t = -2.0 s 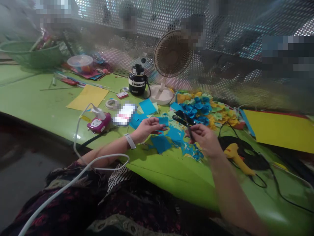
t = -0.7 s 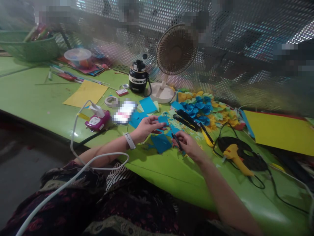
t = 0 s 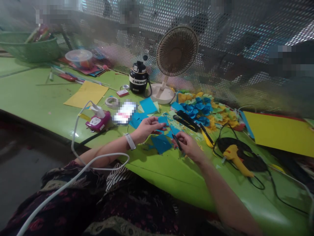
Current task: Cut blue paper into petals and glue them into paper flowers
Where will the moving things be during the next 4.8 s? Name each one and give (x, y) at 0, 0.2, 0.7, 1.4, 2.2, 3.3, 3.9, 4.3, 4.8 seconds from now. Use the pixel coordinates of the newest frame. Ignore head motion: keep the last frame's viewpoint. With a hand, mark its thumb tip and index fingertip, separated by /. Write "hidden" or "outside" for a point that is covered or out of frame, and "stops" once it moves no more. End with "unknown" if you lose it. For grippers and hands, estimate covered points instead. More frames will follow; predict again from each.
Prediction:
black-handled scissors: (175, 138) (175, 137) (176, 138) (176, 138) (177, 139) (180, 138) (213, 128) (209, 132) (207, 134)
left hand: (167, 124)/(159, 121) (167, 124)/(158, 121) (165, 122)/(158, 120) (165, 123)/(160, 122) (165, 123)/(161, 123) (164, 121)/(160, 121) (159, 119)/(161, 120) (157, 118)/(162, 120) (163, 128)/(164, 116)
right hand: (169, 141)/(176, 141) (169, 140)/(176, 141) (169, 140)/(176, 143) (169, 140)/(177, 143) (169, 139)/(177, 143) (172, 137)/(180, 141) (209, 130)/(214, 131) (205, 132)/(210, 135) (206, 136)/(209, 138)

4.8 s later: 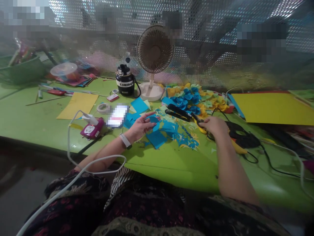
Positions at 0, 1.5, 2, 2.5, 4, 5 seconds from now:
small blue paper piece: (154, 120) (153, 120) (137, 104) (138, 103) (163, 129) (162, 131)
left hand: (156, 124)/(155, 113) (153, 117)/(148, 116) (135, 99)/(132, 101) (136, 100)/(132, 102) (161, 125)/(161, 126) (165, 133)/(165, 129)
right hand: (199, 124)/(203, 126) (178, 122)/(178, 123) (163, 124)/(164, 125) unknown

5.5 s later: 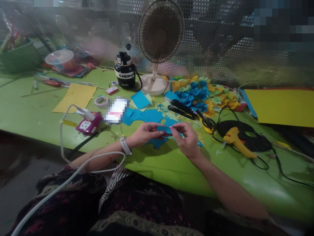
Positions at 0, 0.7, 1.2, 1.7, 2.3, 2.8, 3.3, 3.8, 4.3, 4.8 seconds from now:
left hand: (166, 133)/(167, 128) (167, 133)/(161, 134) (166, 131)/(157, 133) (166, 133)/(160, 135) (165, 131)/(157, 133) (164, 125)/(160, 128) (165, 129)/(159, 132) (164, 131)/(161, 128) (164, 133)/(166, 124) (164, 137)/(165, 125)
right hand: (171, 128)/(173, 128) (169, 128)/(172, 132) (165, 131)/(170, 136) (164, 132)/(170, 136) (165, 132)/(170, 135) (165, 131)/(165, 136) (167, 137)/(163, 136) (169, 138)/(162, 137) (166, 132)/(166, 133) (167, 131)/(169, 133)

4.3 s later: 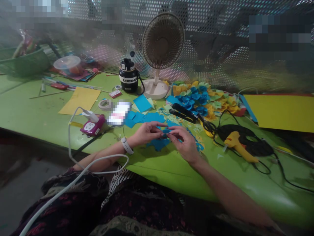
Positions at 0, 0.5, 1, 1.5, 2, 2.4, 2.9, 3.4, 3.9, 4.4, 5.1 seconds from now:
left hand: (165, 135)/(167, 127) (166, 139)/(167, 128) (166, 139)/(167, 129) (167, 138)/(166, 129) (167, 139)/(166, 130) (170, 138)/(164, 142) (169, 136)/(163, 140) (168, 132)/(163, 137) (168, 133)/(163, 134) (165, 128)/(160, 128) (164, 125)/(159, 124)
right hand: (168, 135)/(168, 136) (169, 134)/(170, 136) (168, 135)/(170, 137) (171, 130)/(174, 134) (168, 134)/(171, 140) (168, 134)/(172, 140) (167, 134)/(170, 140) (167, 134)/(170, 140) (167, 135)/(170, 140) (204, 124)/(205, 125) (207, 128)/(211, 129)

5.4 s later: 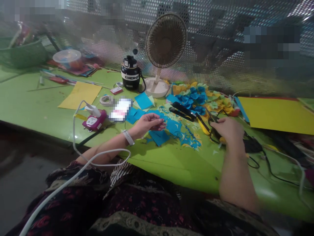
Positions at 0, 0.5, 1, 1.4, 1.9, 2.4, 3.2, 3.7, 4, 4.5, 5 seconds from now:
black-handled scissors: (212, 121) (181, 124) (172, 131) stops
right hand: (211, 123)/(215, 123) (178, 130)/(182, 130) (167, 136)/(173, 137) stops

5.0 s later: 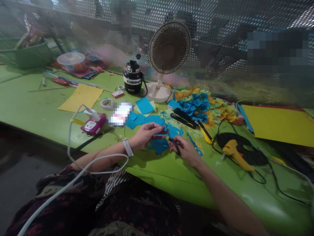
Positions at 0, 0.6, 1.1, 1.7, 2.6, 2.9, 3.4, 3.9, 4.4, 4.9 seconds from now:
black-handled scissors: (172, 140) (172, 141) (172, 141) (173, 141) (182, 132) (180, 133) (179, 136) (178, 131) (178, 131) hidden
small blue paper piece: (160, 134) (159, 132) (159, 132) (159, 131) (161, 124) (160, 124) (160, 129) (163, 130) (168, 134) (169, 135)
left hand: (164, 127)/(160, 129) (163, 125)/(160, 128) (162, 125)/(159, 128) (162, 124)/(159, 127) (159, 122)/(160, 122) (162, 127)/(164, 120) (160, 133)/(165, 126) (162, 130)/(168, 126) (167, 135)/(167, 132) (168, 134)/(168, 135)
right hand: (165, 143)/(173, 146) (166, 143)/(174, 147) (167, 143)/(174, 147) (167, 144)/(174, 148) (179, 136)/(186, 138) (179, 138)/(185, 139) (183, 135)/(185, 137) (176, 137)/(177, 140) (166, 139)/(166, 139) (172, 135)/(172, 136)

